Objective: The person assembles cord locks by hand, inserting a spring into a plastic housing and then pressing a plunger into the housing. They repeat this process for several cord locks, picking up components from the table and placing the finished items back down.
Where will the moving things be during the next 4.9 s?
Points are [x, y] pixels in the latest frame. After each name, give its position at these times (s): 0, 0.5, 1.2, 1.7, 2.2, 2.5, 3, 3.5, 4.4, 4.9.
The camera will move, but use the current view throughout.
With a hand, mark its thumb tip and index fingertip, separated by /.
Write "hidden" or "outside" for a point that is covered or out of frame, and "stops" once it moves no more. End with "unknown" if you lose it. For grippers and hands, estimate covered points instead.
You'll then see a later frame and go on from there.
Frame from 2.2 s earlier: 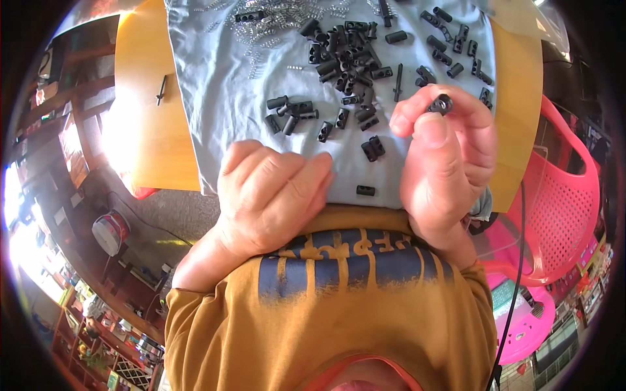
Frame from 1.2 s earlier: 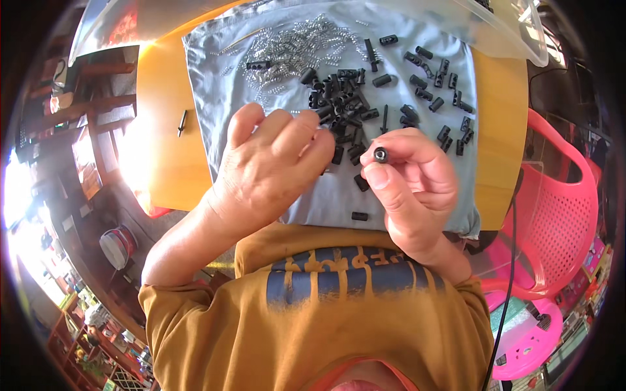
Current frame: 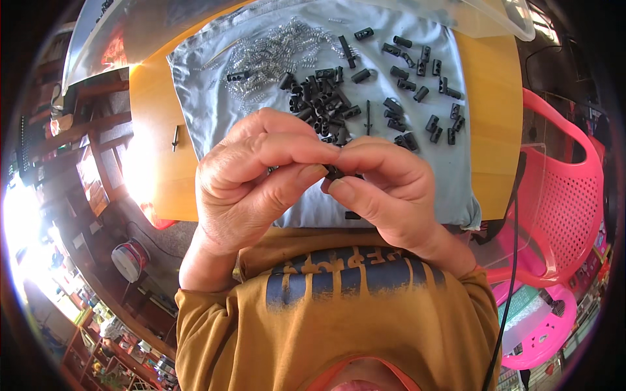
black cord lock housing: [335, 175] [337, 182] [338, 177] [323, 180] [322, 181] [320, 181] [318, 181] [321, 185] [329, 202] [295, 138]
black cord lock plunger: [328, 169] [332, 175] [328, 170] [313, 178] [310, 178] [309, 179] [312, 181] [315, 184] [298, 153] [284, 127]
left hand: [320, 172]/[329, 151] [320, 172]/[335, 155] [309, 170]/[326, 149] [292, 182]/[304, 163] [294, 183]/[300, 159] [298, 181]/[300, 165] [305, 187]/[309, 159] [325, 176]/[314, 159] [335, 194]/[321, 186] [313, 136]/[299, 75]
right hand: [330, 193]/[326, 162] [339, 187]/[323, 162] [344, 193]/[330, 167] [321, 190]/[322, 167] [317, 191]/[321, 173] [316, 193]/[321, 175] [317, 195]/[322, 176] [321, 202]/[323, 180] [330, 221]/[328, 199] [332, 198]/[323, 171]

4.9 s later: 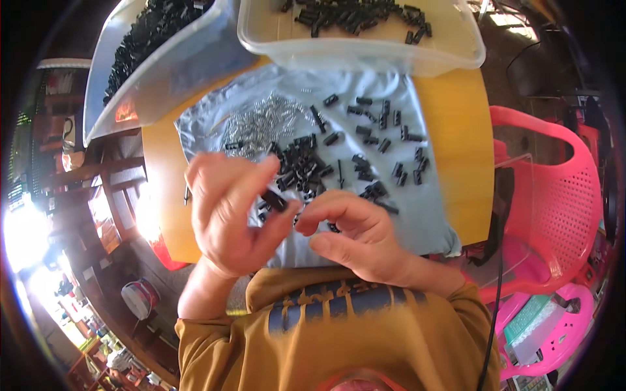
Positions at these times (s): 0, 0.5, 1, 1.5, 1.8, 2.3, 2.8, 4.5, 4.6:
black cord lock housing: [277, 202] [314, 21] hidden hidden hidden hidden hidden hidden hidden
black cord lock plunger: [268, 195] [304, 11] hidden hidden hidden hidden hidden hidden hidden
black cord lock housing: [280, 186] [280, 186] [280, 186] [287, 184] [280, 180] [305, 230] [309, 237] [320, 234] [320, 234]
small metal spring: [269, 181] [269, 181] [269, 181] [269, 181] [269, 181] [269, 181] [269, 181] [289, 219] [290, 221]
left hand: [293, 198]/[273, 159] [321, 35]/[319, 1] [276, 81]/[284, 53] [282, 194]/[281, 175] [275, 191]/[274, 174] [305, 241]/[296, 216] [302, 247]/[297, 230] [286, 227]/[283, 213] [285, 229]/[283, 213]
right hand: [311, 243]/[303, 223] [314, 243]/[304, 232] [329, 276]/[326, 270] [327, 275]/[326, 270] [328, 270]/[330, 265] [312, 236]/[300, 219] [311, 246]/[304, 231] [316, 241]/[316, 226] [316, 240]/[316, 226]

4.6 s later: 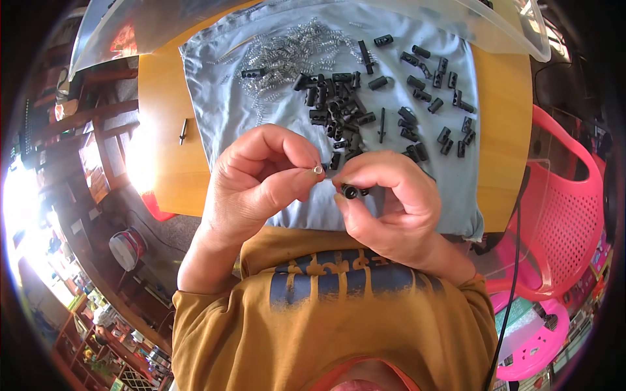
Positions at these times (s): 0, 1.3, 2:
black cord lock housing: [349, 192] [326, 201] [318, 200]
left hand: [308, 180]/[308, 159] [320, 205]/[319, 184] [318, 207]/[311, 185]
right hand: [342, 198]/[349, 181] [330, 207]/[338, 190] [323, 212]/[322, 187]

